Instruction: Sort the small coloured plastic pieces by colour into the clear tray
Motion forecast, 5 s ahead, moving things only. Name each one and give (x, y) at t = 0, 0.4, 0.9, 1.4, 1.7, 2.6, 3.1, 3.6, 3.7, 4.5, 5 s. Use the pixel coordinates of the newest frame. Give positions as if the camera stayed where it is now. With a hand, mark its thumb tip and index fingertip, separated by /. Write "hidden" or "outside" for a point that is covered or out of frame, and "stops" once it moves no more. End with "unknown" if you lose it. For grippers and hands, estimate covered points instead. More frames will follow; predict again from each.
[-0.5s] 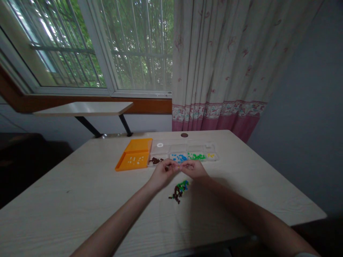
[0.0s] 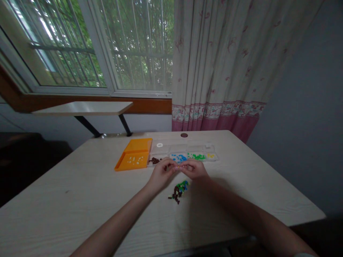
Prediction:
small yellow plastic piece: (179, 167) (179, 170) (188, 160) (202, 150) (213, 153) hidden hidden hidden hidden hidden hidden
small white plastic piece: hidden hidden hidden hidden (178, 177) (180, 172) (189, 160) (195, 156) (195, 156) (148, 154) hidden
left hand: (180, 168)/(177, 168) (181, 172)/(177, 171) (179, 178)/(186, 180) (177, 178)/(179, 178) (177, 178)/(179, 179) (180, 172)/(179, 173) (178, 181)/(189, 182) (179, 180)/(186, 181) (178, 180)/(185, 182) (173, 181)/(176, 181) (176, 177)/(177, 179)
right hand: (180, 168)/(179, 167) (181, 170)/(179, 171) (190, 162)/(187, 161) (204, 153)/(202, 152) (216, 153)/(215, 154) (184, 173)/(182, 173) (193, 161)/(190, 160) (196, 158)/(193, 157) (196, 158)/(193, 157) (150, 156)/(148, 155) (182, 170)/(180, 170)

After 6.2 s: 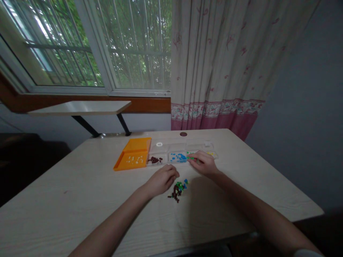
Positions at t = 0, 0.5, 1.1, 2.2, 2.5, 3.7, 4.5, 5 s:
small green plastic piece: (189, 158) (196, 149) (198, 152) hidden hidden hidden hidden hidden
small green plastic piece: hidden (175, 177) (177, 172) (188, 158) (189, 158) (200, 151) hidden hidden
small green plastic piece: hidden hidden hidden hidden hidden hidden (178, 170) (188, 159)
left hand: (173, 178)/(180, 178) (173, 178)/(176, 177) (177, 171)/(176, 174) (177, 180)/(178, 184) (177, 182)/(180, 184) (177, 180)/(177, 183) (177, 170)/(177, 172) (174, 179)/(181, 183)
right hand: (190, 161)/(188, 158) (198, 151)/(196, 150) (198, 154)/(196, 153) (190, 161)/(188, 158) (191, 159)/(189, 157) (201, 151)/(199, 151) (180, 172)/(180, 171) (190, 161)/(188, 161)

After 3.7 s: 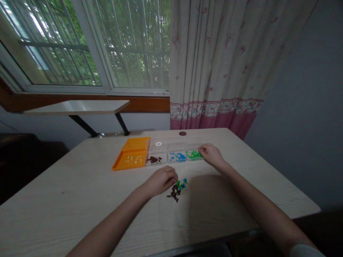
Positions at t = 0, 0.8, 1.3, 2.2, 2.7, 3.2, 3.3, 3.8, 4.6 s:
small green plastic piece: hidden (177, 169) (187, 159) (198, 151) hidden hidden hidden hidden hidden
small green plastic piece: hidden hidden hidden hidden (176, 173) (178, 170) (179, 166) (188, 154) (195, 149)
left hand: (176, 180)/(177, 183) (177, 169)/(177, 171) (173, 179)/(181, 182) (172, 179)/(174, 179) (174, 174)/(176, 173) (176, 170)/(178, 169) (176, 170)/(179, 168) (180, 184)/(188, 182) (176, 182)/(179, 186)
right hand: (200, 150)/(199, 151) (180, 171)/(179, 171) (189, 160)/(188, 160) (200, 151)/(199, 151) (185, 166)/(184, 165) (181, 170)/(180, 169) (184, 167)/(182, 166) (191, 156)/(189, 155) (197, 152)/(195, 150)

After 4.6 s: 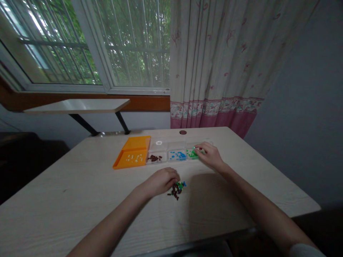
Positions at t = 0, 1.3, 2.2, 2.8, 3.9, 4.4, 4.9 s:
small green plastic piece: hidden (180, 164) (196, 149) hidden hidden hidden hidden
small blue plastic piece: hidden (174, 183) (173, 179) (174, 177) (188, 157) (185, 153) (185, 151)
small white plastic piece: hidden hidden hidden hidden hidden (177, 180) (176, 173)
left hand: (177, 180)/(179, 184) (176, 171)/(175, 175) (171, 180)/(173, 181) (172, 177)/(175, 178) (176, 181)/(180, 183) (176, 178)/(177, 182) (177, 171)/(176, 174)
right hand: (197, 150)/(195, 149) (183, 166)/(181, 166) (198, 149)/(195, 148) (193, 156)/(190, 156) (188, 160)/(187, 158) (187, 155)/(186, 153) (187, 153)/(185, 152)

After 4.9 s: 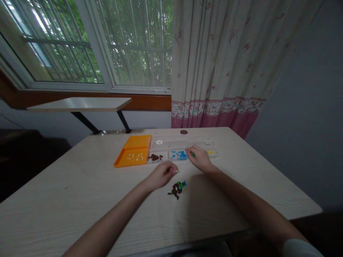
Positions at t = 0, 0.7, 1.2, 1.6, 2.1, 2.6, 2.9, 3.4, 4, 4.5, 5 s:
small white plastic piece: (177, 172) (177, 166) (177, 165) (175, 162) (175, 162) hidden hidden hidden hidden hidden hidden
small blue plastic piece: (184, 183) (184, 183) (184, 183) (184, 183) (185, 183) (185, 182) (184, 179) (183, 164) (179, 167) (176, 165) (173, 162)
left hand: (178, 171)/(176, 174) (178, 166)/(176, 170) (177, 167)/(177, 166) (174, 165)/(175, 163) (173, 164)/(174, 162) (136, 152)/(137, 151) (134, 155)/(135, 155) (157, 158)/(160, 157) (177, 171)/(177, 168) (173, 167)/(175, 164) (171, 164)/(173, 162)
right hand: (187, 153)/(185, 152) (180, 167)/(178, 167) (180, 167)/(179, 167) (188, 180)/(184, 180) (188, 183)/(185, 183) (189, 181)/(186, 182) (188, 178)/(185, 179) (185, 164)/(183, 164) (181, 168)/(180, 168) (183, 169)/(181, 168) (180, 184)/(178, 182)

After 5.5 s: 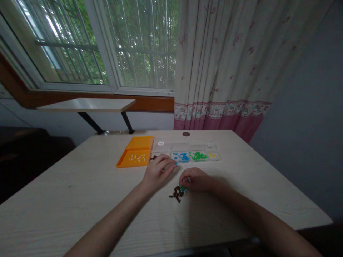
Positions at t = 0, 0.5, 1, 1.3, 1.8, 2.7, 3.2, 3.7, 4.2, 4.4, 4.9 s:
small blue plastic piece: (176, 164) (174, 155) hidden hidden hidden hidden hidden hidden hidden hidden hidden
small green plastic piece: (182, 187) (183, 172) (182, 168) (181, 169) (181, 168) (190, 159) (198, 151) hidden hidden hidden hidden
small white plastic piece: hidden hidden hidden hidden hidden hidden (180, 173) (180, 167) stops
left hand: (173, 166)/(175, 163) (172, 156)/(175, 155) (179, 170)/(180, 169) (179, 170)/(181, 167) (179, 169)/(179, 169) (181, 182)/(184, 185) (180, 172)/(179, 175) (180, 167)/(179, 170) stops
right hand: (182, 184)/(180, 184) (183, 172)/(184, 174) (182, 166)/(183, 169) (182, 167)/(182, 170) (183, 169)/(182, 168) (192, 160)/(189, 159) (200, 152)/(198, 151) (183, 169)/(183, 167) (183, 169)/(181, 169) (183, 168)/(181, 169) (183, 171)/(182, 171)

